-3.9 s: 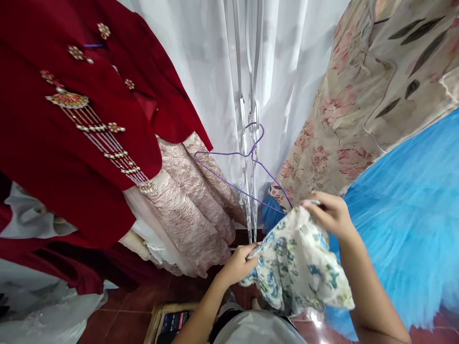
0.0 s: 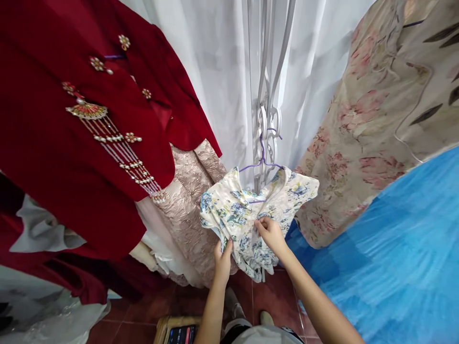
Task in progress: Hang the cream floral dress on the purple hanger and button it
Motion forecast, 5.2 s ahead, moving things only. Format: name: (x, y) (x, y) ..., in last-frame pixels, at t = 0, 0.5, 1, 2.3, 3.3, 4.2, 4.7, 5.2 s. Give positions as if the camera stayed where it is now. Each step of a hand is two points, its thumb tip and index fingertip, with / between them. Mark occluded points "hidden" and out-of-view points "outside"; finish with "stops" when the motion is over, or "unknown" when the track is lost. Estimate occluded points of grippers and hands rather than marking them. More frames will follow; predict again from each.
cream dress with blue floral print: (252, 222) (269, 225) (269, 228) (265, 212) (298, 280) (262, 224) (250, 201) (261, 221)
left hand: (232, 237)/(230, 234) (265, 248)/(264, 246) (261, 247)/(261, 251) (185, 183)/(192, 185) (278, 281)/(274, 275) (215, 224)/(214, 224) (193, 162)/(200, 158) (217, 168)/(224, 167)
right hand: (255, 220)/(259, 230) (261, 250)/(269, 260) (260, 189)/(263, 203) (248, 229)/(254, 236) (314, 248)/(310, 257) (285, 175)/(286, 187) (280, 181)/(279, 189) (316, 191)/(304, 192)

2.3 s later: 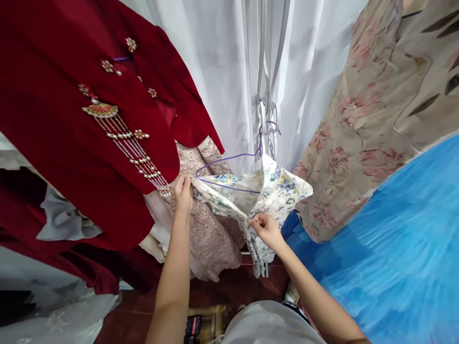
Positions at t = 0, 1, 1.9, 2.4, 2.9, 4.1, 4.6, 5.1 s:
cream dress with blue floral print: (265, 205) (296, 269) (262, 216) (251, 194) (261, 213) hidden (253, 226) (253, 206)
purple wire hanger: (251, 161) (251, 161) (251, 161) (251, 161) (251, 161) hidden hidden (270, 165)
left hand: (189, 177)/(195, 180) (277, 270)/(273, 266) (217, 216)/(216, 216) (196, 158)/(202, 153) (219, 163)/(225, 163) unknown
right hand: (248, 221)/(254, 228) (311, 238)/(308, 247) (284, 169)/(285, 181) (279, 175)/(278, 183) (314, 184)/(303, 186) (294, 262)/(298, 236) (276, 244)/(271, 241) (253, 215)/(254, 215)

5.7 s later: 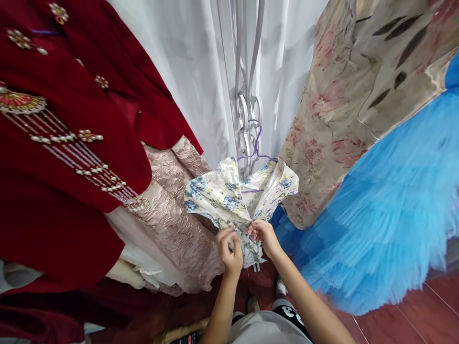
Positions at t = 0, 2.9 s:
cream dress with blue floral print: (240, 205) (296, 247)
right hand: (252, 224)/(251, 230) (305, 209)/(310, 220)

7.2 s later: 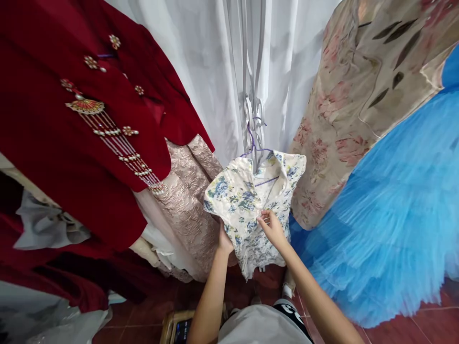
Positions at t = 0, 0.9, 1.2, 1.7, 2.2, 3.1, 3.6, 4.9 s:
cream dress with blue floral print: (252, 210) (249, 195) (253, 197) (253, 194) (251, 196) (252, 201) (244, 196) (266, 217)
left hand: (229, 216)/(241, 215) (256, 220)/(253, 215) (261, 217)/(262, 217) (252, 218)/(255, 217) (261, 218)/(261, 216) (248, 175)/(251, 170) (205, 148)/(206, 153) (228, 207)/(228, 212)
right hand: (259, 217)/(262, 214) (260, 215)/(259, 219) (261, 215)/(262, 218) (259, 203)/(260, 205) (261, 217)/(261, 222) (255, 170)/(256, 177) (253, 201)/(256, 208) (282, 162)/(285, 166)

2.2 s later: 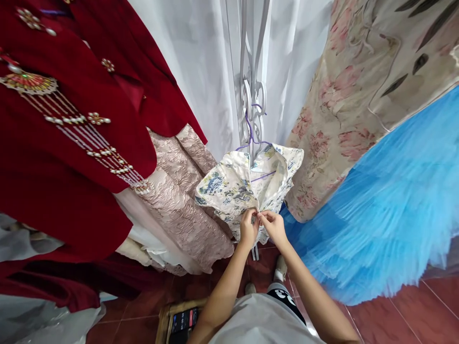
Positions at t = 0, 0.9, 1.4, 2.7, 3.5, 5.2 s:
cream dress with blue floral print: (247, 193) (250, 201) (241, 195) (266, 218) (265, 196) (258, 207)
left hand: (257, 215)/(258, 214) (246, 173)/(250, 167) (196, 142)/(197, 147) (224, 209)/(225, 213) (197, 186)/(199, 188) (189, 166)/(209, 163)
right hand: (259, 215)/(258, 220) (255, 168)/(255, 175) (250, 200)/(254, 207) (282, 158)/(285, 162) (282, 161)/(286, 170) (307, 171)/(288, 170)

